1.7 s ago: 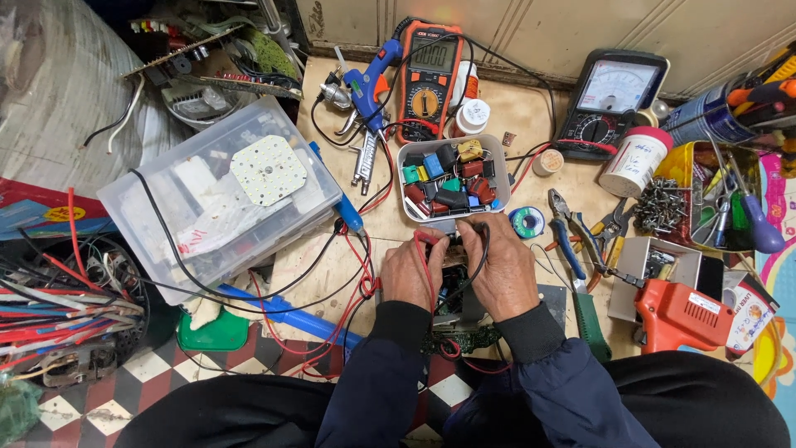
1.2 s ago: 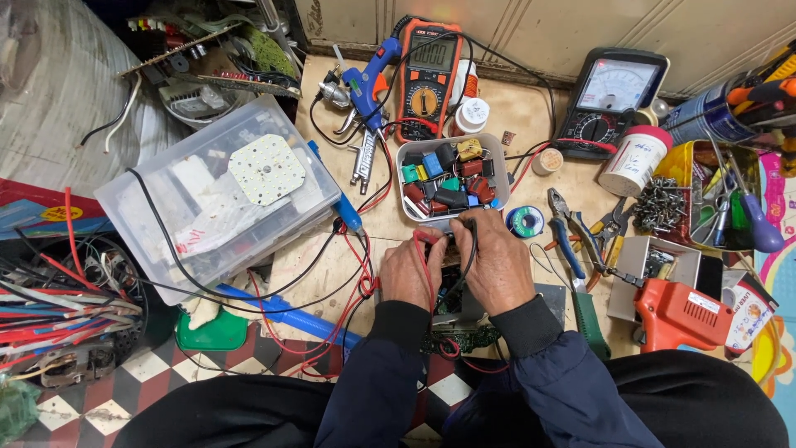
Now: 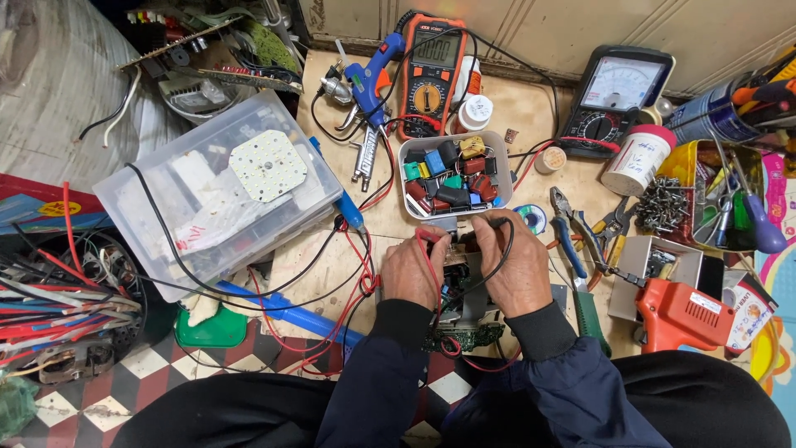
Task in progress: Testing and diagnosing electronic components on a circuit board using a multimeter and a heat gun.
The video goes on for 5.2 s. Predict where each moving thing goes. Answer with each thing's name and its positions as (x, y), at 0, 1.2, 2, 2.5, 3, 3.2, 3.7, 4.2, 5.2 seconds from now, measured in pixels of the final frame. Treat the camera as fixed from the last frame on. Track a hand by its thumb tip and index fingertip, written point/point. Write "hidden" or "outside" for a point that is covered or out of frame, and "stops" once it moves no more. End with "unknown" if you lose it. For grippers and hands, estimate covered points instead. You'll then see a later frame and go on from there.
black multimeter test probe: (488, 224) (488, 224) (486, 225) (486, 225) (482, 223) (481, 217) (499, 208) stops
right hand: (477, 217)/(480, 217) (476, 217)/(477, 220) (475, 218)/(476, 220) (474, 218)/(475, 219) (474, 216)/(474, 216) (471, 212)/(475, 211) (506, 187)/(499, 200) (505, 189)/(497, 205) (503, 189)/(495, 209)

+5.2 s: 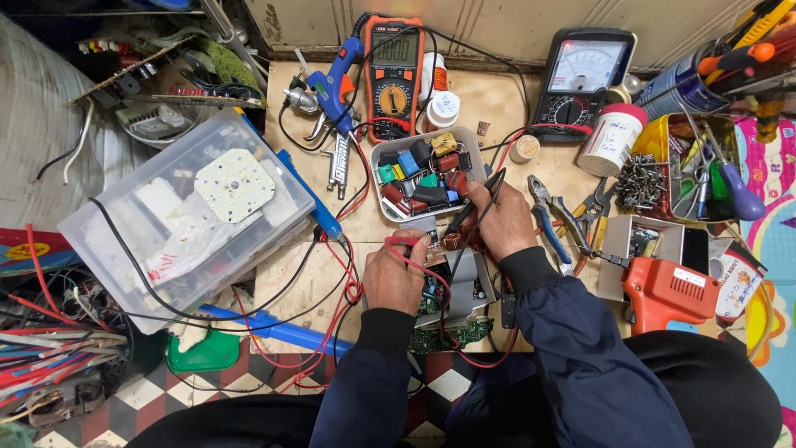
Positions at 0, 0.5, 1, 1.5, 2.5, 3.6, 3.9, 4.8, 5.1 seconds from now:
red multimeter test probe: (403, 240) (402, 242) (399, 241) (396, 240) (400, 240) (399, 239) (385, 243) (359, 248) (364, 251)
black multimeter test probe: (473, 204) (472, 205) (475, 205) (472, 207) (472, 206) (468, 204) (483, 197) (463, 233) (465, 236)
left hand: (429, 238)/(423, 237) (428, 239)/(423, 238) (427, 240)/(422, 238) (423, 238)/(421, 239) (423, 239)/(421, 239) (425, 238)/(421, 238) (411, 233)/(413, 233) (378, 240)/(382, 236) (381, 241)/(382, 231)
right hand: (471, 183)/(466, 203) (470, 183)/(467, 203) (476, 185)/(471, 204) (476, 186)/(470, 205) (474, 185)/(467, 203) (467, 185)/(463, 202) (482, 179)/(475, 188) (466, 232)/(465, 225) (472, 237)/(469, 230)

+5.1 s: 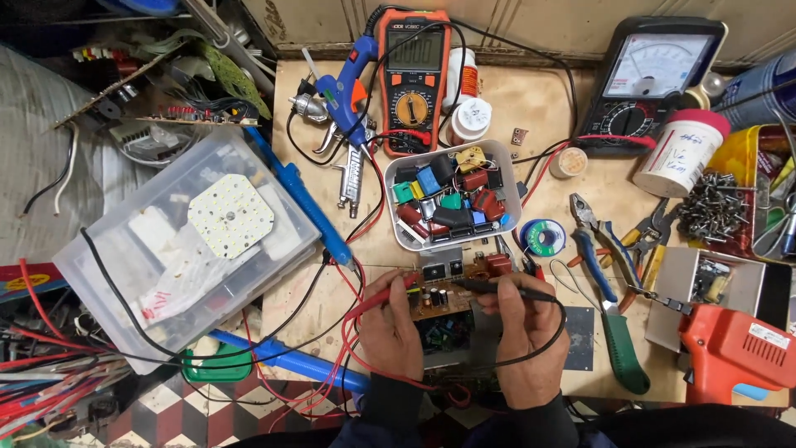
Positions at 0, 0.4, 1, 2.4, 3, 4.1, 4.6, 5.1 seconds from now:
red multimeter test probe: (381, 296) (382, 294) (397, 290) (388, 293) (387, 289) (393, 271) stops
left hand: (400, 287)/(402, 273) (407, 285)/(410, 272) (419, 283)/(415, 277) (415, 286)/(413, 278) (414, 283)/(413, 275) (418, 276)/(413, 272) stops
right hand: (503, 290)/(500, 280) (485, 296)/(488, 283) (480, 296)/(483, 280) (481, 297)/(485, 283) (485, 296)/(490, 282) (485, 297)/(486, 283) stops

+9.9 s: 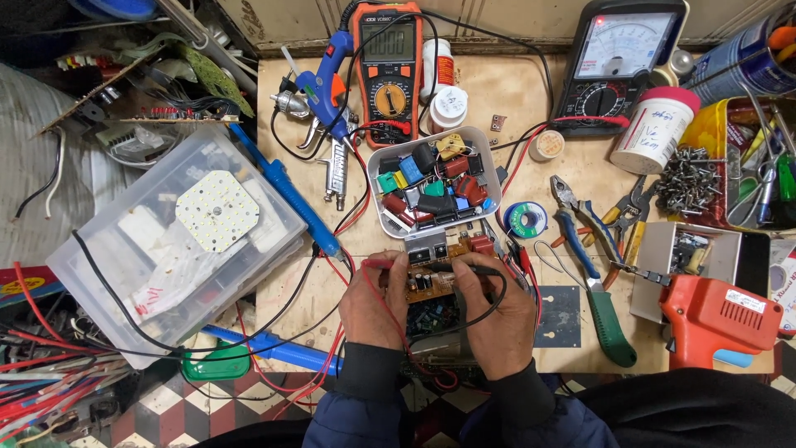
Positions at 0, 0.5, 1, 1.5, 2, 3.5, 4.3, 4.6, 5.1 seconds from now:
red multimeter test probe: (379, 263) (429, 301) (412, 307) (490, 271) (506, 261) (458, 271) (471, 268) (466, 269) (460, 270)
black multimeter test probe: (464, 268) (466, 270) (404, 275) (413, 274) (336, 289) (384, 276) (383, 276) (390, 277) (393, 277)
left hand: (404, 263)/(400, 259) (442, 289)/(437, 272) (421, 301)/(420, 288) (426, 293)/(410, 292) (367, 265)/(374, 250) (411, 268)/(405, 263) (411, 268)/(406, 265) (416, 269)/(410, 264) (419, 269)/(413, 263)
right hand: (457, 273)/(457, 260) (461, 284)/(461, 259) (419, 331)/(411, 284) (480, 292)/(494, 262) (525, 269)/(523, 259) (460, 276)/(466, 265) (473, 272)/(477, 263) (469, 273)/(471, 263) (462, 278)/(464, 264)

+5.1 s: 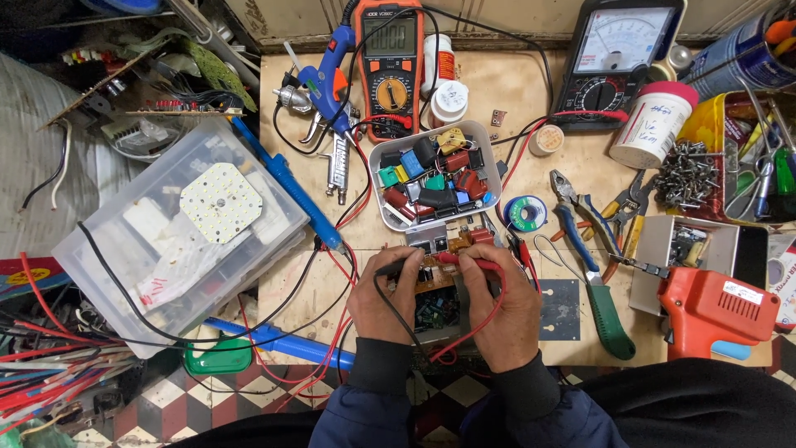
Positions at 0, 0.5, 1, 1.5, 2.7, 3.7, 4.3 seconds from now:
red multimeter test probe: (460, 259) (459, 261) (459, 264) (450, 275) (384, 261) stops
black multimeter test probe: (393, 266) (392, 267) (394, 263) (430, 278) (479, 263) (473, 258) (472, 258)
left hand: (419, 258)/(413, 253) (420, 257)/(412, 251) (421, 255)/(417, 241) (432, 300)/(431, 222) (410, 257)/(400, 250) stops
right hand: (462, 266)/(464, 253) (460, 268)/(463, 254) (461, 273)/(463, 252) (446, 301)/(433, 259) (478, 262)/(483, 256) (471, 258)/(475, 252) (471, 258)/(475, 250)

